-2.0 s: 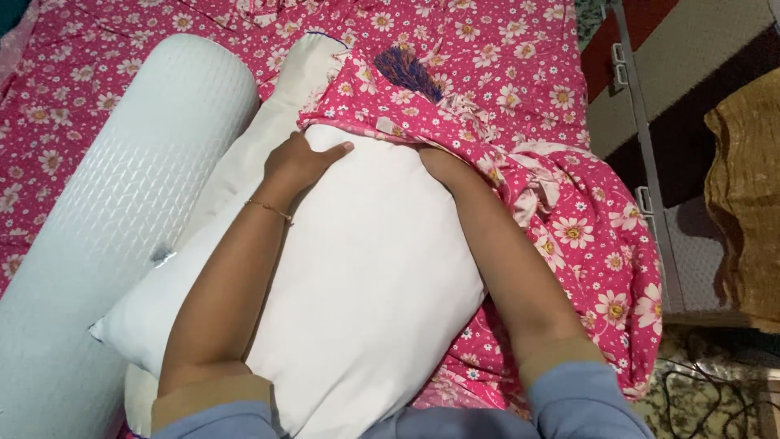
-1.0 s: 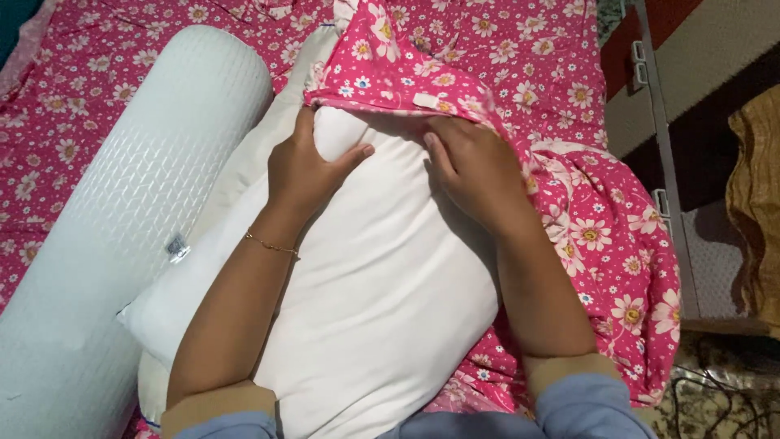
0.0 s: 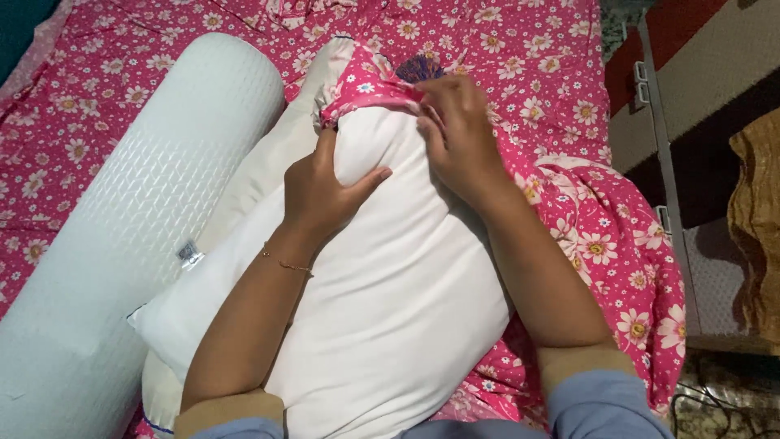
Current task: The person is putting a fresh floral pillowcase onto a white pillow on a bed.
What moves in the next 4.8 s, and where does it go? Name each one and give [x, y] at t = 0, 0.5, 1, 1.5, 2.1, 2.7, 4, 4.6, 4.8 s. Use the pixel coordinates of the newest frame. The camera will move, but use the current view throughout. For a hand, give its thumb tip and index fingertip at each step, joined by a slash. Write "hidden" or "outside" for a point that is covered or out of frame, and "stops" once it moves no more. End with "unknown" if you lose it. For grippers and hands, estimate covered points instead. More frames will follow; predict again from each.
white pillow with blue piping: [353, 274] [350, 286] [360, 299] [358, 279] [373, 278] [377, 279] [358, 277] [347, 288] [343, 288]
pink floral pillowcase: [390, 91] [419, 115] [429, 116] [456, 113] [454, 105] [449, 103] [467, 116] [459, 153] [454, 152]
left hand: [390, 172]/[340, 123] [372, 156]/[334, 139] [393, 165]/[387, 127] [473, 264]/[471, 239] [415, 138]/[399, 149] [511, 319]/[518, 256] [484, 256]/[504, 219] [405, 162]/[408, 149] [372, 133]/[371, 124]
right hand: [416, 123]/[418, 86] [427, 196]/[414, 182] [489, 227]/[488, 178] [565, 235]/[583, 216] [542, 238]/[546, 221] [544, 241]/[549, 219] [554, 238]/[559, 220] [458, 290]/[467, 276] [455, 287]/[471, 252]

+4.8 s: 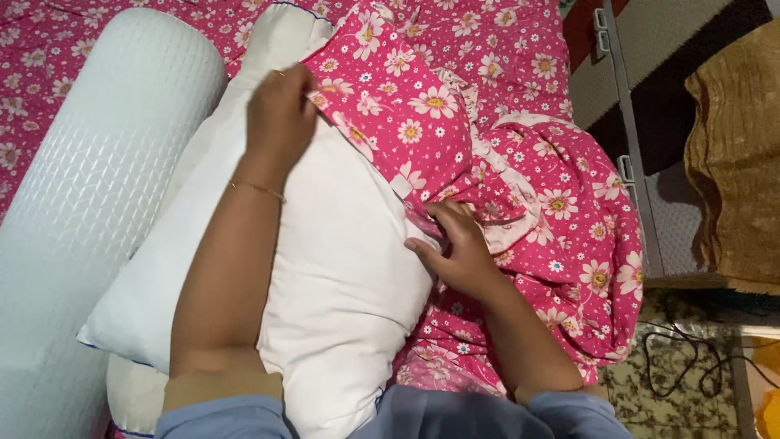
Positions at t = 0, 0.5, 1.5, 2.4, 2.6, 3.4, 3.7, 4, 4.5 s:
white pillow with blue piping: [299, 256] [303, 250] [390, 247] [361, 231] [357, 231] [349, 228] [342, 222] [345, 222] [356, 224]
pink floral pillowcase: [396, 110] [365, 108] [344, 103] [331, 99] [319, 102] [310, 87] [302, 89] [298, 89] [307, 78]
left hand: [314, 98]/[312, 89] [257, 120]/[230, 106] [261, 174]/[254, 177] [248, 179]/[250, 178] [246, 195]/[249, 201] [235, 158]/[230, 153] [246, 157]/[243, 159] [251, 163]/[251, 165] [271, 150]/[251, 159]
right hand: [409, 245]/[422, 209] [393, 239]/[425, 181] [479, 171]/[457, 127] [318, 208]/[303, 170] [323, 204]/[314, 161] [305, 173]/[296, 131] [270, 173]/[270, 134] [260, 171]/[260, 147] [314, 140]/[299, 124]

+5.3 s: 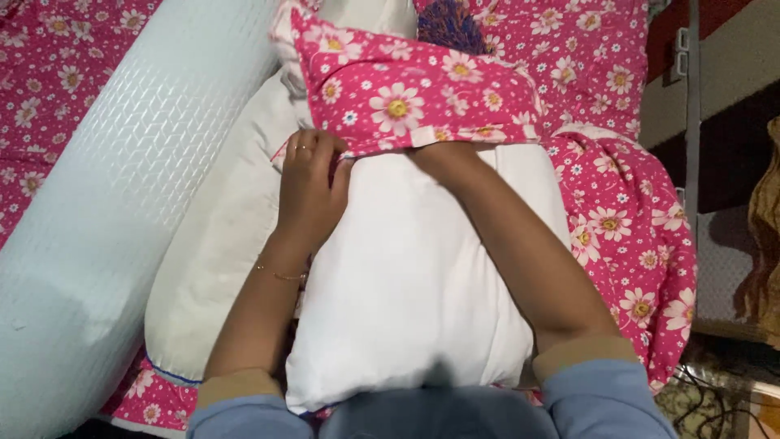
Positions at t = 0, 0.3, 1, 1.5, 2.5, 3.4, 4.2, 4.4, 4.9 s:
white pillow with blue piping: [420, 232] [427, 239] [429, 248] [434, 255] [443, 263] [441, 260] [444, 253] [439, 248] [516, 171]
pink floral pillowcase: [408, 91] [413, 93] [423, 106] [445, 128] [441, 141] [443, 147] [440, 139] [445, 139] [535, 53]
left hand: [350, 160]/[343, 149] [395, 154]/[398, 133] [456, 158]/[448, 140] [462, 198]/[460, 187] [447, 253]/[448, 234] [466, 240]/[435, 220] [428, 248]/[402, 201] [438, 261]/[415, 196] [574, 225]/[561, 132]
right hand: [391, 138]/[398, 102] [423, 183]/[408, 156] [523, 149]/[529, 147] [517, 185]/[532, 189] [521, 214]/[531, 206] [537, 218]/[544, 213] [541, 229]/[556, 202] [533, 237]/[546, 206] [629, 133]/[663, 102]

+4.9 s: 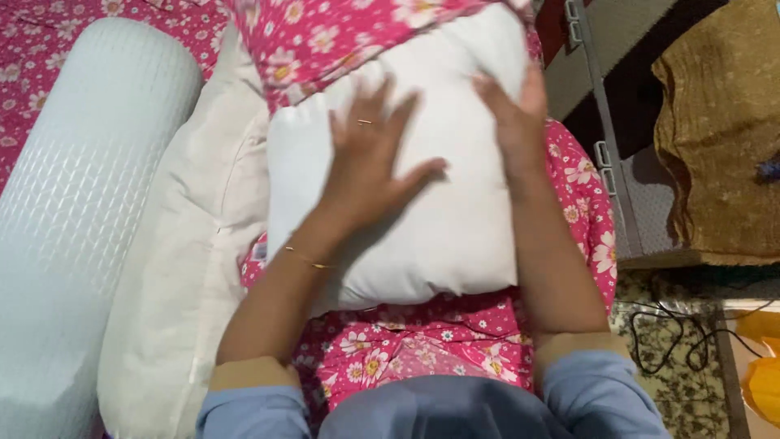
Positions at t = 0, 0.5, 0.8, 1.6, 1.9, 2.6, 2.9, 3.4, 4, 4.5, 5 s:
white pillow with blue piping: [396, 140] [370, 145] [371, 136] [345, 135] [346, 136] [363, 146] [386, 147] [414, 149] [397, 162] stops
pink floral pillowcase: [347, 30] [344, 34] [339, 27] [314, 23] [309, 25] [411, 21] [447, 20] [462, 15] [429, 32] [419, 34] [425, 32]
left hand: [448, 173]/[411, 95] [455, 193]/[457, 177] [373, 140]/[381, 131] [321, 133]/[336, 135] [334, 139]/[346, 142] [379, 125]/[376, 128] [418, 118]/[407, 124] [522, 121]/[522, 70] [488, 136]/[485, 107] [499, 151]/[487, 107] [497, 140]/[487, 95]
right hand: [480, 83]/[504, 50] [491, 102]/[474, 76] [478, 99]/[489, 76] [436, 96]/[433, 94] [430, 100]/[419, 92] [465, 139]/[455, 117] [490, 147]/[477, 120] [511, 119]/[547, 86] [501, 92]/[504, 78] [494, 98]/[506, 81] [504, 110]/[505, 101]

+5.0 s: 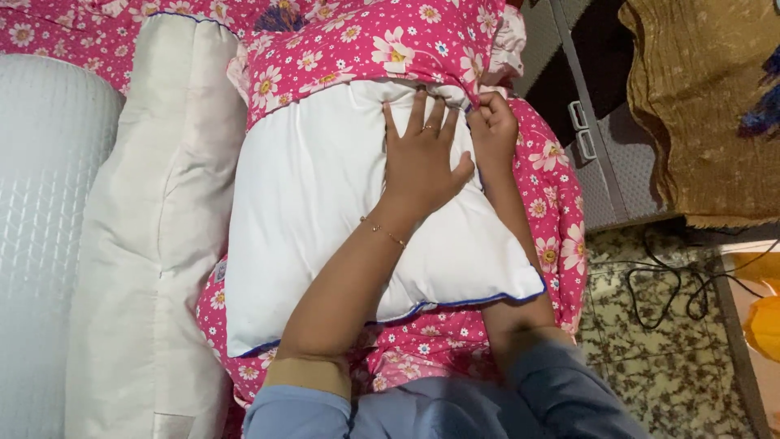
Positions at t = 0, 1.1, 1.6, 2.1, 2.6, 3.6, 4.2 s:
white pillow with blue piping: [360, 189] [374, 185] [354, 159] [333, 148] [327, 126] hidden [337, 114]
pink floral pillowcase: [372, 49] [384, 41] [438, 36] [476, 74] [481, 88] [485, 103] [492, 96]
left hand: [466, 155]/[449, 106] [501, 320]/[505, 235] [420, 179]/[439, 132] [391, 133]/[407, 115] [385, 113]/[391, 100] unknown
right hand: [473, 112]/[472, 103] [469, 151]/[471, 131] [485, 132]/[464, 125] [467, 160]/[468, 135] [458, 188]/[456, 173] [447, 186]/[436, 171] [405, 149]/[424, 106]

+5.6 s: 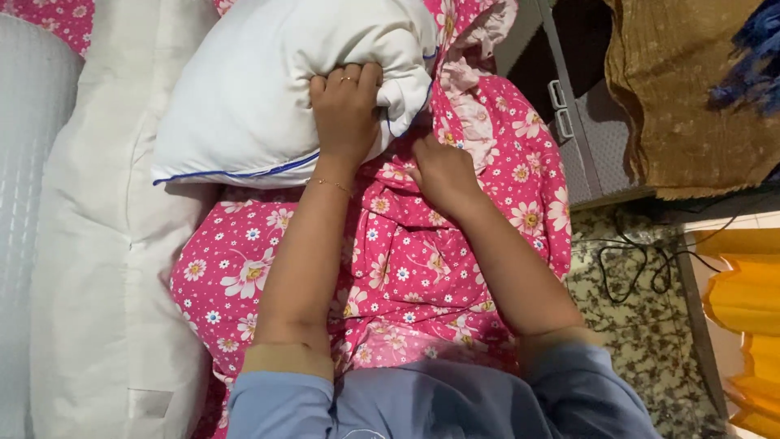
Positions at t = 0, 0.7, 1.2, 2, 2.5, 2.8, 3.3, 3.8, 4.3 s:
white pillow with blue piping: [299, 79] [312, 92] [325, 98] [323, 104] [336, 113] [333, 114] [330, 116] [331, 108] [326, 110]
pink floral pillowcase: [461, 61] [470, 54] [485, 57] [481, 52] [476, 38] [483, 42] [480, 43] [474, 39] [482, 49]
left hand: [369, 91]/[375, 74] [397, 119]/[405, 107] [417, 150]/[423, 135] [457, 147]/[447, 167] [452, 194]/[450, 197] [444, 186]/[444, 169] [451, 154]/[440, 129] [454, 155]/[455, 115] [452, 151]/[453, 122]
right hand: [408, 170]/[421, 157] [410, 173]/[420, 165] [431, 182]/[435, 170] [429, 195]/[425, 174] [434, 215]/[433, 200] [426, 210]/[430, 188] [466, 162]/[474, 156] [474, 137]/[473, 141] [465, 149]/[468, 162]

